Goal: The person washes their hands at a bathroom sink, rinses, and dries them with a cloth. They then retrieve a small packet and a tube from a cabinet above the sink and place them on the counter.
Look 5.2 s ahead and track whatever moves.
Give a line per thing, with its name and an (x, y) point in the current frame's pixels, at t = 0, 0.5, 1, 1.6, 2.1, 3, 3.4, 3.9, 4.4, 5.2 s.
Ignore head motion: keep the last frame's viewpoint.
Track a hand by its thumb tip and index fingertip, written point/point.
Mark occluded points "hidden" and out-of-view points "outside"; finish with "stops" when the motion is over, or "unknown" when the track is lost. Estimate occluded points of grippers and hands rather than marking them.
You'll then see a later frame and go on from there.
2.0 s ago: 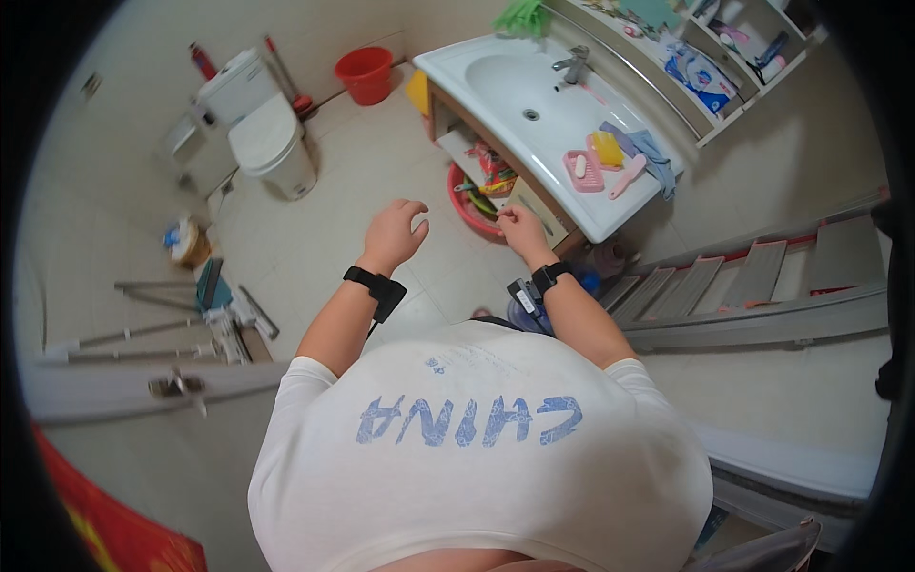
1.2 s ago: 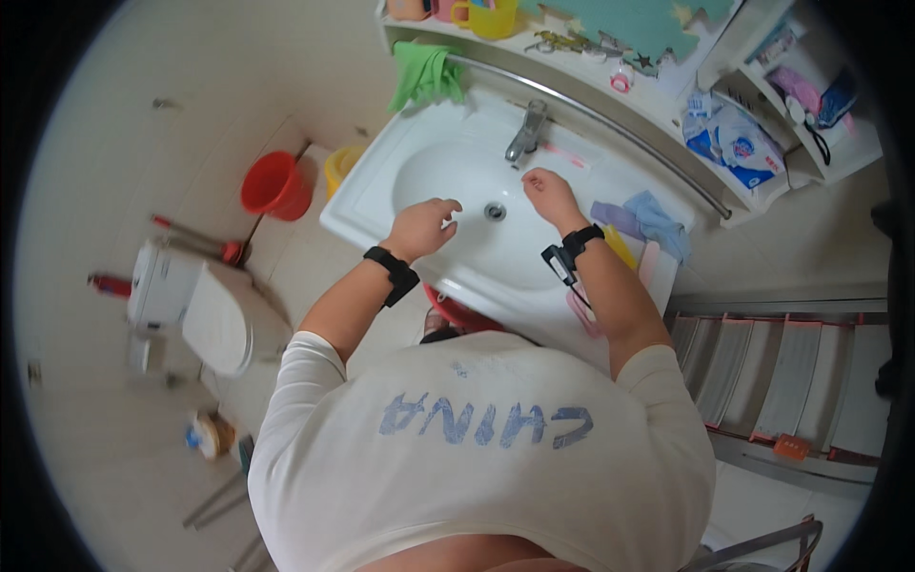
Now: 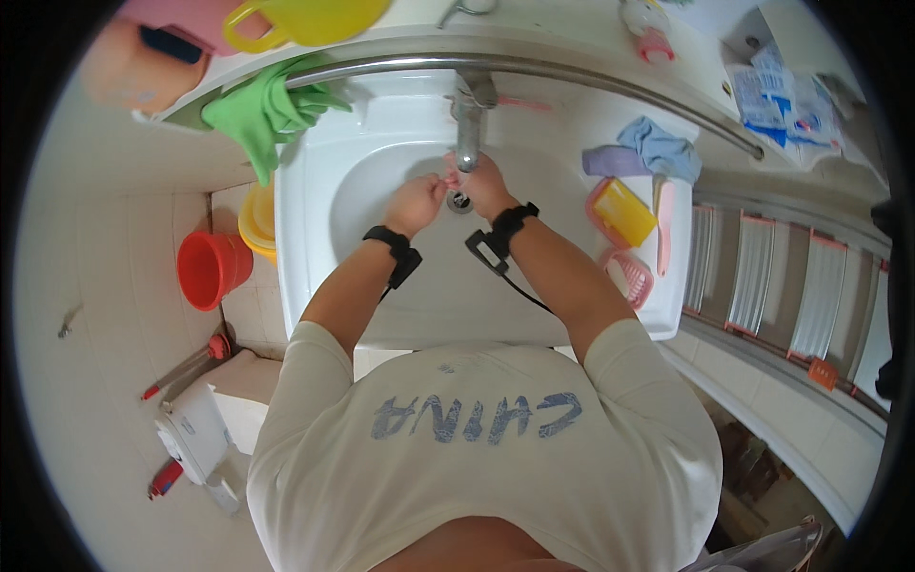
small white soap bar: (618, 276) (616, 270) (614, 264) (517, 175) (446, 187) (465, 203) (470, 209) (557, 245) (628, 284) (628, 284)
left hand: (444, 186)/(439, 185) (474, 170)/(468, 171) (479, 162)/(475, 162) (465, 173)/(461, 174) (452, 195)/(448, 182) (461, 210)/(456, 202) (465, 214)/(465, 199) (532, 231)/(519, 229) (580, 259)/(592, 237) (464, 206)/(463, 199)
right hand: (453, 158)/(446, 163) (576, 233)/(579, 224) (609, 270)/(621, 258) (508, 183)/(512, 171) (442, 170)/(443, 173) (470, 205)/(467, 204) (471, 209)/(470, 209) (536, 238)/(541, 250) (604, 253)/(580, 258) (458, 186)/(444, 191)

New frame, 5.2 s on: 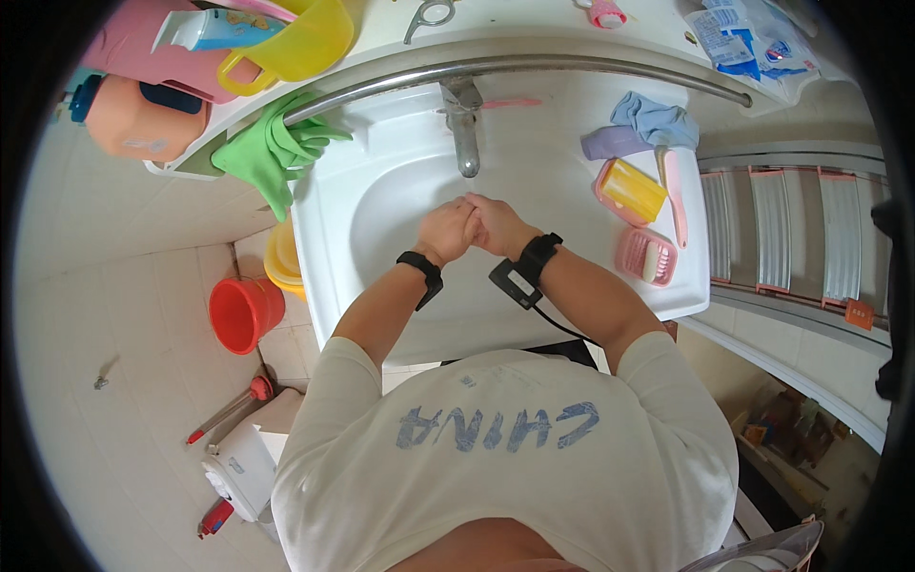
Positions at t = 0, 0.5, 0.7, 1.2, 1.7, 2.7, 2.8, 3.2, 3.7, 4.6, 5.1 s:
left hand: (478, 214)/(476, 207) (484, 197)/(480, 193) (484, 196)/(482, 198) (485, 185)/(482, 175) (468, 179)/(466, 168) (484, 188)/(492, 196) (467, 184)/(472, 193) (475, 189)/(465, 185) (480, 204)/(471, 192) (475, 184)/(469, 173) (479, 170)/(483, 165)
right hand: (468, 195)/(456, 203) (476, 178)/(461, 184) (472, 180)/(460, 188) (475, 170)/(466, 185) (457, 176)/(457, 176) (459, 215)/(452, 205) (461, 207)/(457, 197) (447, 180)/(460, 167) (457, 173)/(467, 170) (456, 171)/(451, 174) (472, 159)/(445, 170)

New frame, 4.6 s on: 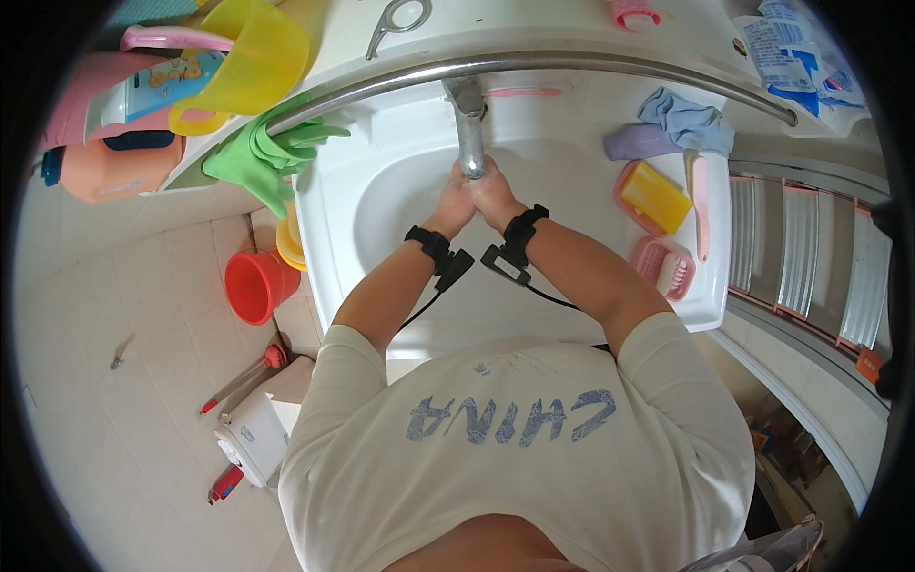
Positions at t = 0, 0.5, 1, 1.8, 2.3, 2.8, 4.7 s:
pink toothbrush: (523, 93) (523, 93) (523, 93) (523, 93) (523, 93) (523, 93) (517, 185)
left hand: (486, 177)/(481, 162) (489, 164)/(496, 155) (474, 174)/(479, 182) (471, 169)/(483, 179) (493, 162)/(495, 163) (477, 161)/(469, 173) (459, 130)/(455, 123)
right hand: (466, 160)/(462, 161) (483, 148)/(455, 158) (461, 173)/(453, 180) (474, 167)/(467, 184) (488, 169)/(487, 173) (506, 137)/(497, 98) (536, 189)/(543, 184)

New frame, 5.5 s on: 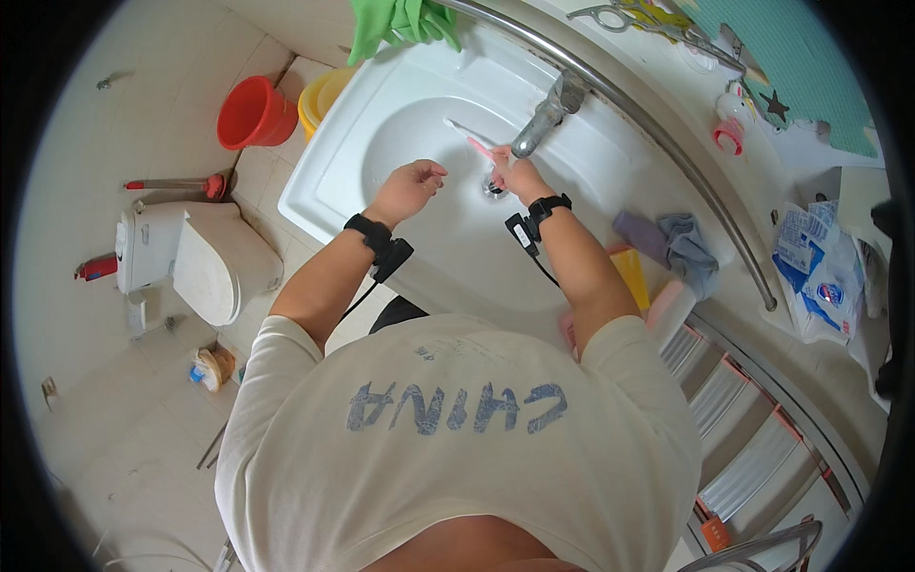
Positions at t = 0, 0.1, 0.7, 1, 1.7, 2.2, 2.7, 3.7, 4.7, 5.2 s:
pink toothbrush: (482, 149) (480, 149) (495, 146) (457, 148) (507, 158) (483, 144) (635, 193) (497, 156) (637, 140) (587, 99)
left hand: (436, 179)/(442, 178) (443, 179)/(445, 179) (503, 151)/(501, 169) (475, 150)/(475, 164) (509, 166)/(496, 172) (487, 162)/(485, 166) (531, 175)/(516, 176) (443, 185)/(463, 151) (475, 189)/(489, 161) (470, 195)/(482, 168)
right hand: (493, 153)/(490, 161) (491, 156)/(487, 161) (502, 165)/(494, 178) (488, 151)/(486, 163) (510, 179)/(514, 180) (495, 159)/(497, 163) (643, 209)/(644, 208) (514, 162)/(515, 168) (644, 148)/(642, 153) (592, 105)/(597, 114)

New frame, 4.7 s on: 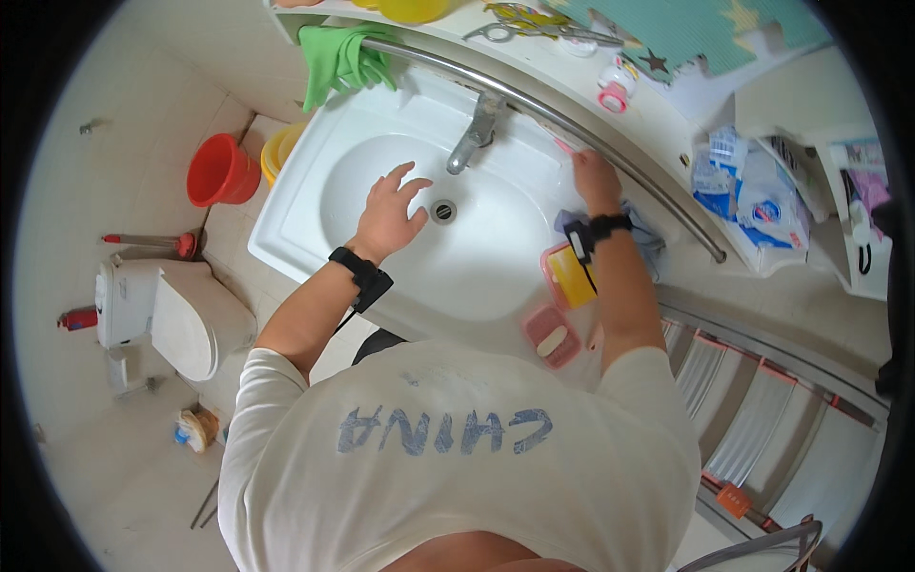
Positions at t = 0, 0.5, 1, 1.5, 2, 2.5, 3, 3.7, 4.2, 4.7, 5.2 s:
pink toothbrush: (565, 146) (514, 118) (509, 108) (523, 117) (553, 175) (474, 216) (424, 183) (499, 203) (539, 180) stops
left hand: (420, 211)/(429, 184) (417, 218)/(425, 192) (405, 222)/(412, 197) (404, 222)/(411, 197) (423, 212)/(431, 189) (493, 126)/(480, 135) (388, 174)/(389, 175) (461, 186)/(454, 188) (464, 179)/(458, 184) (472, 171)/(461, 179) (418, 189)/(426, 177)
right hand: (571, 151)/(573, 157) (518, 122)/(526, 130) (514, 110)/(523, 104) (527, 119)/(537, 118) (562, 187)/(561, 199) (479, 229)/(484, 231) (431, 190)/(432, 195) (507, 213)/(515, 207) (558, 196)/(564, 186) (553, 200)/(561, 190) (438, 172)/(431, 182)

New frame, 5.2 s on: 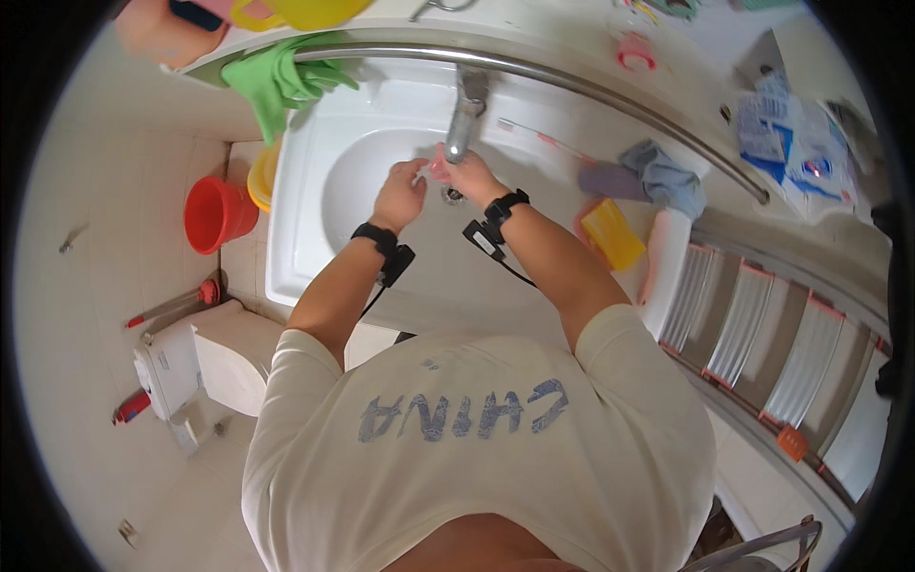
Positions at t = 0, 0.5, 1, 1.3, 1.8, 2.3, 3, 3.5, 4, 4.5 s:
small white soap bar: (602, 302) (604, 298) (605, 293) (614, 284) (455, 176) (453, 166) (491, 181) (420, 211) (371, 226) (365, 224)
chrome faucet lever: (472, 89) (472, 89) (472, 89) (472, 89) (472, 89) (472, 89) (452, 86) (458, 92) stops
left hand: (421, 177)/(425, 161) (476, 143)/(479, 153) (473, 137)/(467, 143) (476, 142)/(471, 156) (422, 143)/(428, 113) (437, 126)/(454, 107) (435, 118)/(448, 98) (398, 173)/(430, 167) (352, 186)/(383, 162) (360, 183)/(390, 158)
right hand: (436, 155)/(432, 166) (584, 280)/(589, 270) (600, 291)/(620, 276) (606, 286)/(617, 271) (440, 154)/(441, 154) (442, 170)/(442, 154) (478, 180)/(475, 164) (419, 194)/(415, 166) (357, 228)/(341, 184) (349, 223)/(334, 182)

